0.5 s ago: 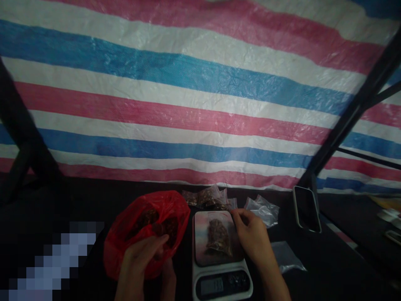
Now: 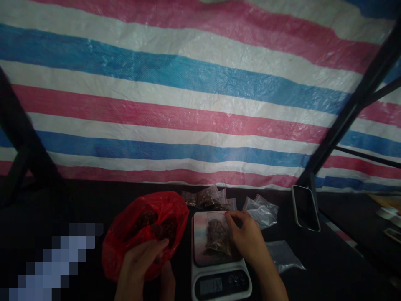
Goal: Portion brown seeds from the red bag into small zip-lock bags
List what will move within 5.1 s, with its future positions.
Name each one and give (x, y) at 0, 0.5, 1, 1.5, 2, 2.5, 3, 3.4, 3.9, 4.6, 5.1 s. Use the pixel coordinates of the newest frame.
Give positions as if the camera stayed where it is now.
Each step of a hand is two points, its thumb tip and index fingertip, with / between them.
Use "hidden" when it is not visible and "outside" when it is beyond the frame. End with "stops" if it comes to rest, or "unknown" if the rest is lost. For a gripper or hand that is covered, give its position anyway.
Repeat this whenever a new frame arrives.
small zip-lock bag of brown seeds: (217, 237) (200, 237) (168, 227) (158, 223) (156, 224) (152, 224) (159, 222) (165, 239) (172, 245) stops
right hand: (227, 213)/(223, 216) (201, 212)/(203, 216) (164, 218)/(160, 210) (144, 216)/(142, 215) (144, 219)/(140, 215) (149, 221)/(142, 217) (154, 214)/(159, 209) (164, 227)/(171, 236) (169, 225)/(171, 238) (172, 225)/(174, 237) (168, 225)/(171, 231)

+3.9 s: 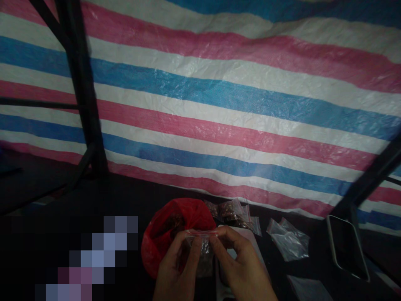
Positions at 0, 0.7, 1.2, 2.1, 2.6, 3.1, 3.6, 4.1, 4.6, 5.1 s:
small zip-lock bag of brown seeds: (204, 253) (205, 256) (204, 256) (200, 254) (196, 253) (194, 252) stops
left hand: (201, 233)/(202, 234) (201, 236)/(203, 237) (202, 237)/(205, 237) (196, 237)/(197, 236) (194, 235)/(195, 235) (191, 233)/(194, 234) (192, 232)/(195, 233) (193, 233)/(195, 233) (191, 235)/(194, 234) (189, 234)/(191, 232)
right hand: (207, 233)/(204, 246) (208, 234)/(207, 245) (206, 233)/(204, 239) (199, 234)/(196, 239) (197, 236)/(195, 241) (194, 234)/(194, 239) (199, 231)/(197, 237) stops

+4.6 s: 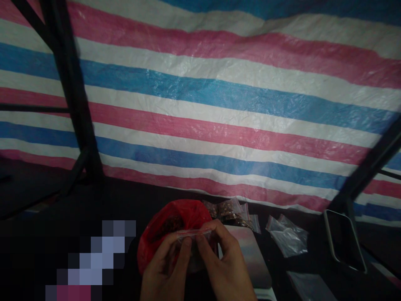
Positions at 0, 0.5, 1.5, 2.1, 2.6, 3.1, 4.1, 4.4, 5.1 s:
small zip-lock bag of brown seeds: (194, 252) (192, 252) (245, 253) (245, 253) (245, 253) (221, 258) (204, 248) (208, 252) (192, 227)
left hand: (189, 237)/(192, 235) (187, 236)/(189, 234) (179, 234)/(180, 236) (198, 243)/(201, 257) (204, 244)/(204, 259) unknown
right hand: (197, 232)/(196, 240) (196, 232)/(194, 240) (268, 225)/(264, 222) (266, 227)/(259, 225) (254, 230)/(252, 236) (221, 239)/(223, 234) (210, 256)/(218, 242) (220, 237)/(227, 234) (189, 231)/(193, 216)

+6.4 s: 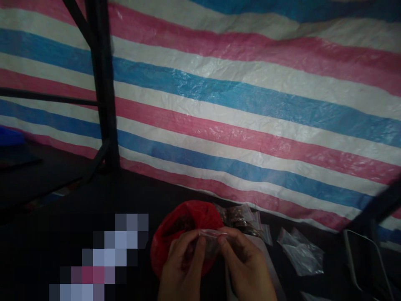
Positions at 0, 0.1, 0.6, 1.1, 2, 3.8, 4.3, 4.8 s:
small zip-lock bag of brown seeds: (211, 245) (212, 249) (212, 257) (210, 257) (253, 269) (241, 275) (217, 258) (211, 256)
left hand: (203, 236)/(202, 234) (205, 235)/(205, 238) (211, 241)/(211, 247) (209, 243)/(210, 244) (216, 248)/(208, 229) unknown
right hand: (216, 235)/(212, 235) (218, 236)/(215, 240) (220, 239)/(215, 245) (216, 238)/(211, 242) (255, 241)/(250, 248) (247, 259)/(246, 260) (222, 258)/(231, 256) (216, 248)/(221, 236)

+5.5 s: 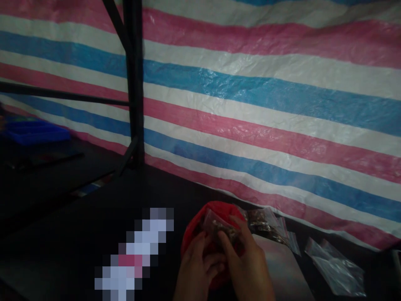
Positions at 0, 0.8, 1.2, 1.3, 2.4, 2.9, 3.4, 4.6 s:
small zip-lock bag of brown seeds: (220, 228) (222, 231) (231, 241) (243, 244) (277, 268) (277, 268) (263, 280) (246, 267)
left hand: (207, 236)/(206, 231) (210, 238)/(208, 228) (221, 233)/(221, 223) (229, 235)/(229, 225) (226, 242)/(224, 238) unknown
right hand: (223, 230)/(225, 216) (223, 235)/(220, 227) (234, 239)/(226, 231) (255, 239)/(242, 236) (306, 251)/(295, 252) (300, 255)/(291, 255) (272, 259)/(269, 254) (258, 244)/(259, 242)

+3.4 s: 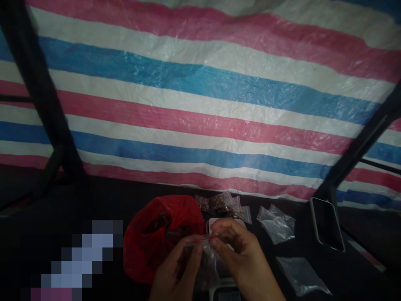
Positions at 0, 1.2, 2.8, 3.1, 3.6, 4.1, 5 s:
small zip-lock bag of brown seeds: (205, 261) (190, 255) (202, 249) (214, 197) (216, 204) stops
empty clear zip-lock bag: hidden hidden hidden hidden (268, 220) (256, 226) (175, 258)
right hand: (209, 240)/(210, 236) (193, 230)/(200, 228) (209, 224)/(212, 219) (224, 188)/(223, 185) (272, 218)/(266, 212) (253, 235)/(252, 224) (174, 245)/(178, 250)

